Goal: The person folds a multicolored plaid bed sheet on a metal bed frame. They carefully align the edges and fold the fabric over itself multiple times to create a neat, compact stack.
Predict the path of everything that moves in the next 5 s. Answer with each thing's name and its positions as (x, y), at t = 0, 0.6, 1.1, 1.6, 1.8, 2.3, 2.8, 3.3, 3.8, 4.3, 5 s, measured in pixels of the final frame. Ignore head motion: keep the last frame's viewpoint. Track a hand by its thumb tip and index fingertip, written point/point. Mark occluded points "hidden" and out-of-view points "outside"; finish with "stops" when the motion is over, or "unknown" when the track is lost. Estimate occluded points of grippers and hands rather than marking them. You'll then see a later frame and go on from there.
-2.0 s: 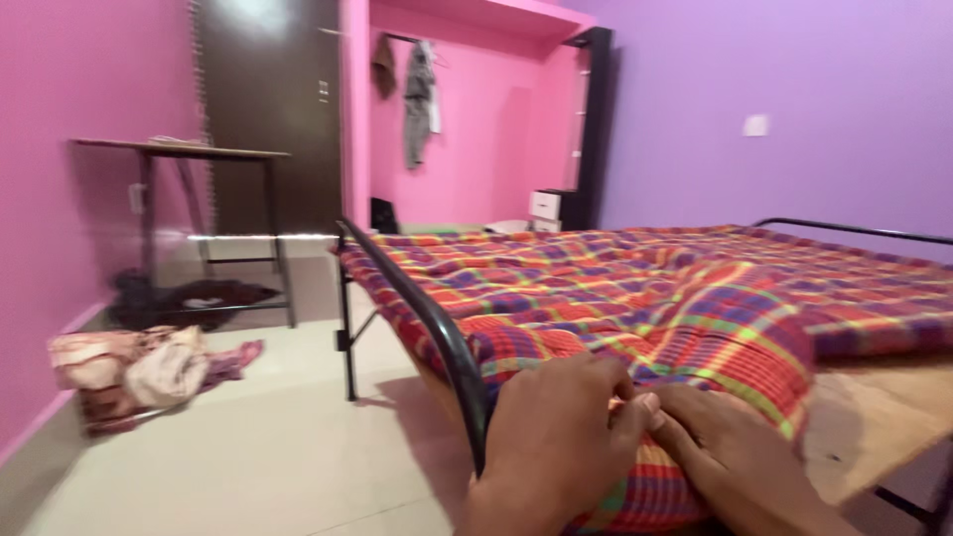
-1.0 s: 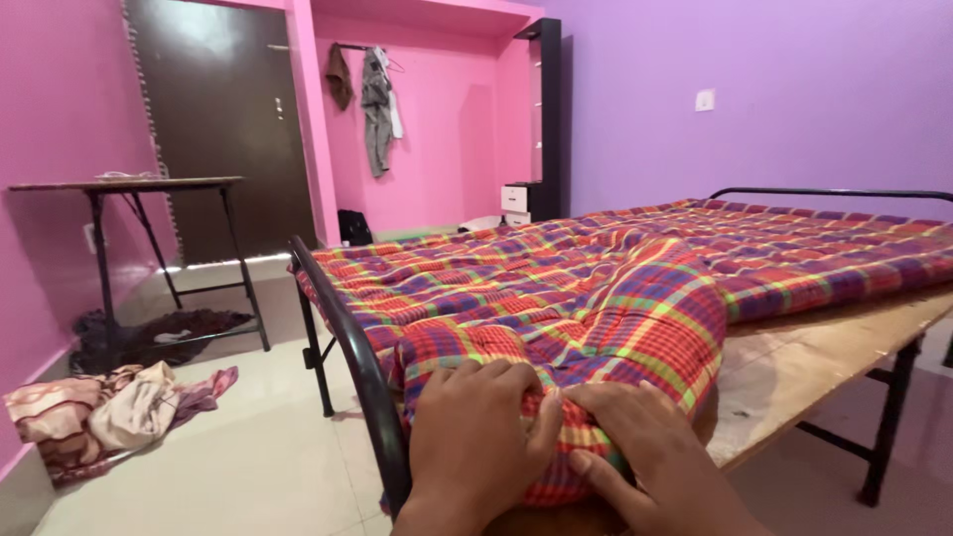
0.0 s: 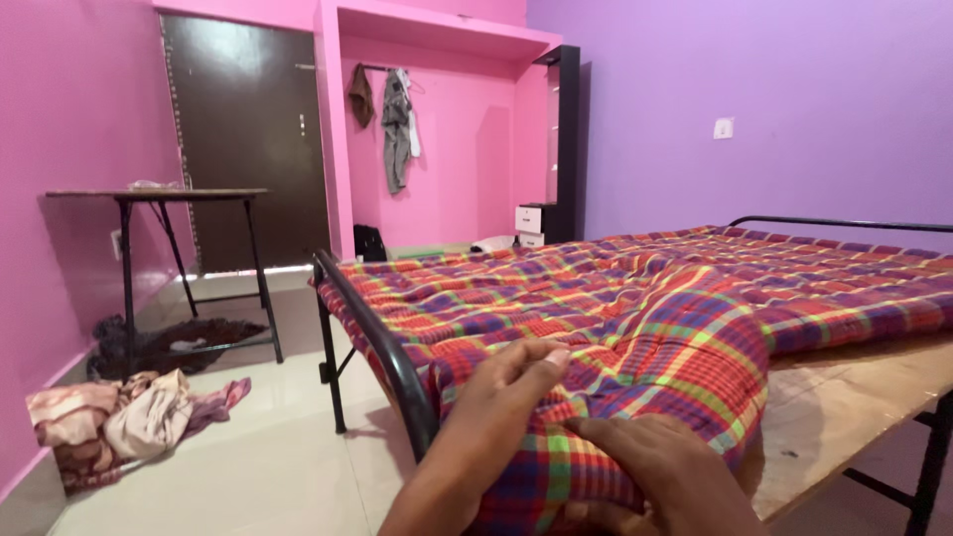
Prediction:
multicolored plaid quilted mattress: (618, 310) (605, 294) (603, 311) (599, 328) (595, 329) (590, 338) (608, 330) (605, 345) (634, 366) (633, 364) (615, 348)
left hand: (559, 351)/(568, 361) (548, 388)/(524, 380) (558, 399)/(536, 461) (534, 496)/(548, 473) (527, 510)/(556, 477) (545, 481)/(533, 481) (539, 477)/(527, 474) (552, 467)/(529, 477) (560, 468)/(536, 468) (566, 471)/(547, 461) outside/(525, 463)
right hand: (578, 512)/(577, 427) (659, 376)/(634, 391) (642, 419)/(652, 464) (597, 467)/(621, 484) (609, 445)/(626, 470) (579, 499)/(586, 498) (536, 483)/(545, 493) (606, 467)/(624, 468) (591, 462)/(623, 493) (587, 475)/(607, 487) (589, 466)/(596, 470)

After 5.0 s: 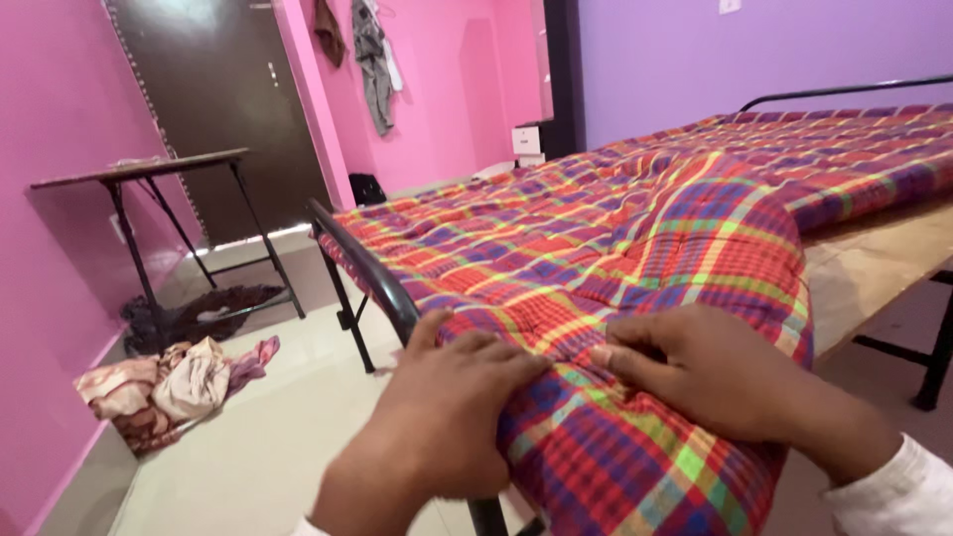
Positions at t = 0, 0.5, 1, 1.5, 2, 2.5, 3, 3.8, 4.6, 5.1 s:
multicolored plaid quilted mattress: (618, 241) (612, 237) (608, 227) (607, 239) (628, 239) (626, 234) (635, 229) (674, 224) (641, 240) (607, 243)
left hand: (495, 460)/(539, 365) (510, 484)/(543, 382) (523, 465)/(563, 372) (524, 477)/(556, 392) (521, 475)/(558, 397) (565, 462)/(590, 384) (653, 419)/(607, 368) (679, 406)/(652, 342) (699, 370)/(633, 362) (657, 388)/(649, 369)
right hand: (601, 358)/(608, 362) (593, 354)/(617, 372) (586, 362)/(604, 364) (673, 386)/(660, 379) (718, 363)/(689, 360) (750, 378)/(699, 360) (752, 374)/(697, 358) (759, 377)/(708, 353) (737, 447)/(705, 372) (750, 425)/(754, 368)

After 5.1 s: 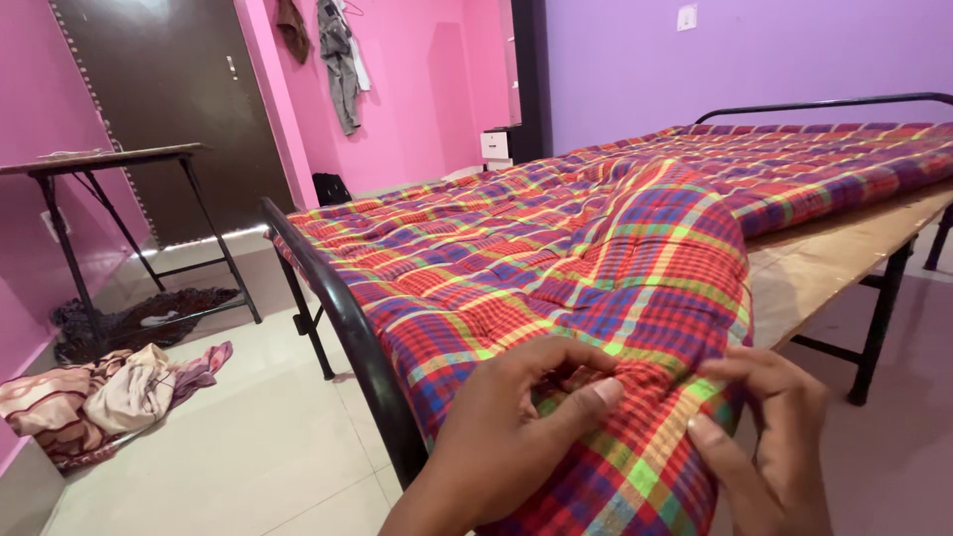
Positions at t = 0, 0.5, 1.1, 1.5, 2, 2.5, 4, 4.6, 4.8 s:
multicolored plaid quilted mattress: (566, 246) (565, 243) (586, 237) (584, 236) (577, 230) (569, 241) (577, 239) stops
left hand: (610, 389)/(605, 370) (612, 391)/(595, 366) (564, 356)/(569, 346) (586, 384)/(577, 360) (579, 448)/(579, 353) (559, 465)/(575, 386) (508, 473)/(538, 445) (553, 447)/(548, 406) (537, 442)/(540, 410)
right hand: (702, 424)/(706, 368) (731, 369)/(748, 351) (750, 372)/(714, 346) (720, 377)/(703, 341) (721, 324)/(678, 332) (716, 323)/(697, 325) (717, 349)/(718, 358) (762, 314)/(727, 317) (756, 346)/(757, 340)

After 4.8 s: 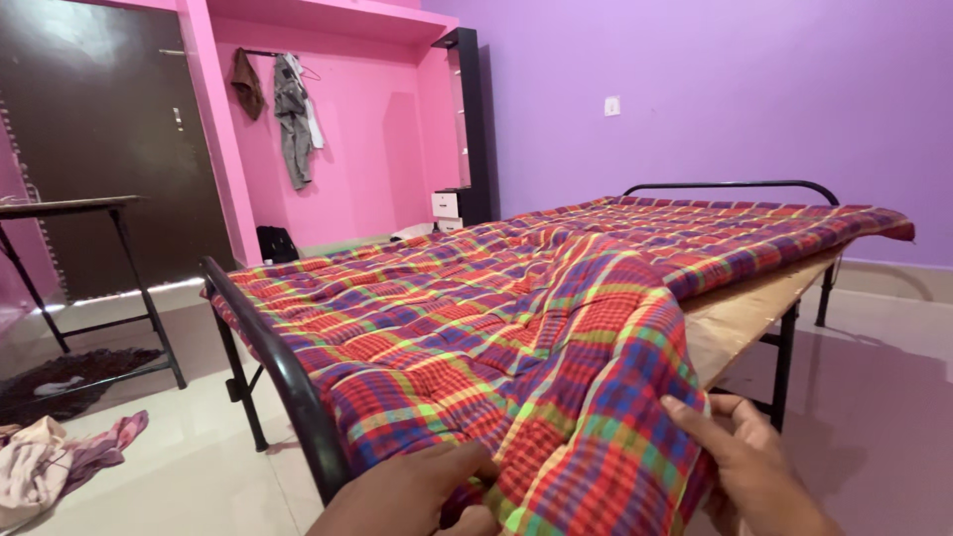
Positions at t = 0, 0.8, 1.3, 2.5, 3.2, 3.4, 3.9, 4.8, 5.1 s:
multicolored plaid quilted mattress: (521, 305) (561, 301) (589, 313) (540, 295) (534, 287) (544, 287) (549, 281) (541, 274) (552, 279)
left hand: (481, 513)/(485, 478) (626, 504)/(594, 415) (693, 453)/(641, 415) (639, 384)/(619, 399) (630, 325)/(615, 345) (623, 325)/(611, 324) (620, 334)/(605, 316) (641, 299)/(626, 276) (658, 306)/(656, 293)
right hand: (676, 406)/(678, 399) (733, 385)/(697, 415) (701, 366)/(698, 347) (687, 391)/(683, 387) (696, 377)/(683, 376) (678, 368)/(671, 368) (663, 373)/(646, 355) (717, 407)/(705, 405) (742, 446)/(717, 437)

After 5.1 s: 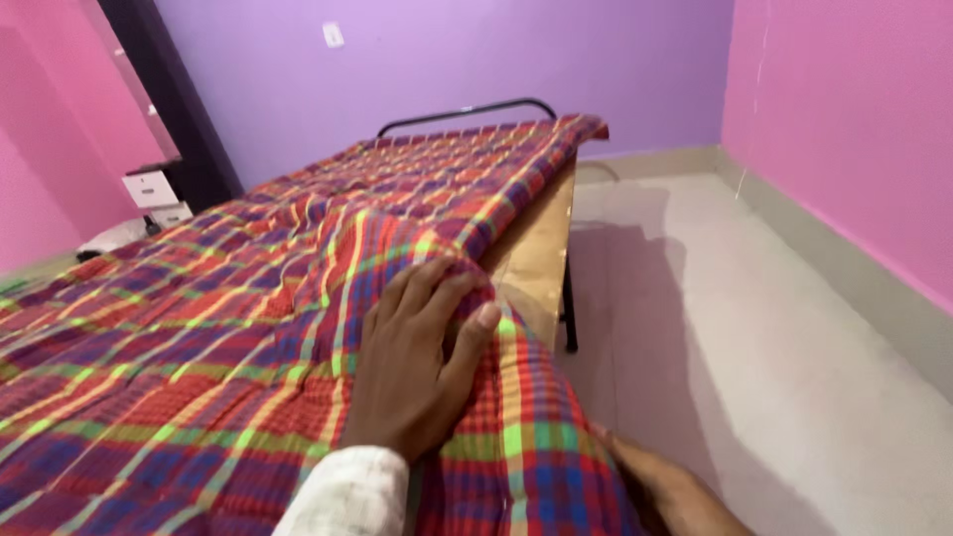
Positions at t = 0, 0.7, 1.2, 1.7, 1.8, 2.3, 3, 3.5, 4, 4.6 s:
multicolored plaid quilted mattress: (313, 298) (298, 331) (319, 347) (316, 361) (316, 358) (312, 344) (291, 352) (288, 360) (303, 355) (323, 336)
left hand: (489, 312)/(476, 283) (454, 305)/(423, 261) (427, 311)/(377, 279) (526, 340)/(506, 300) (541, 354)/(527, 331) (544, 369)/(551, 347) (518, 330)/(494, 344) (513, 329)/(499, 325) (504, 313)/(496, 317) (516, 327)/(502, 308)
right hand: (609, 430)/(575, 420) (637, 464)/(599, 466) (618, 448)/(571, 463) (617, 452)/(560, 467) (614, 453)/(573, 457) (605, 430)/(561, 440) (538, 392)/(510, 388) (530, 394)/(491, 375) (525, 389)/(502, 382) (523, 366)/(512, 368)

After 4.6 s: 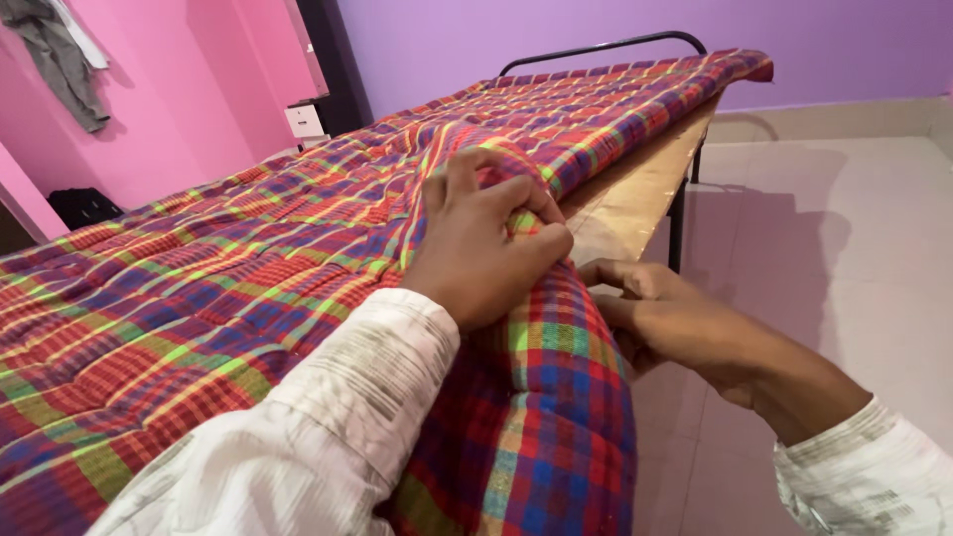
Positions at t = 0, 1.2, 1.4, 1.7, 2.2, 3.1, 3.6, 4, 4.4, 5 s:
left hand: (560, 245)/(552, 227) (516, 193)/(504, 206) (517, 195)/(492, 211) (541, 229)/(508, 234) (531, 217)/(505, 222) (549, 232)/(510, 236) (542, 227)/(487, 220) (547, 221)/(486, 196) (556, 234)/(509, 202) (563, 266)/(515, 217)
right hand: (567, 292)/(563, 299) (608, 240)/(616, 201) (607, 235)/(586, 240) (570, 274)/(556, 283) (560, 288)/(547, 301) (580, 272)/(579, 263) (545, 277)/(521, 276) (597, 234)/(605, 220) (621, 254)/(621, 251) (591, 310)/(618, 258)

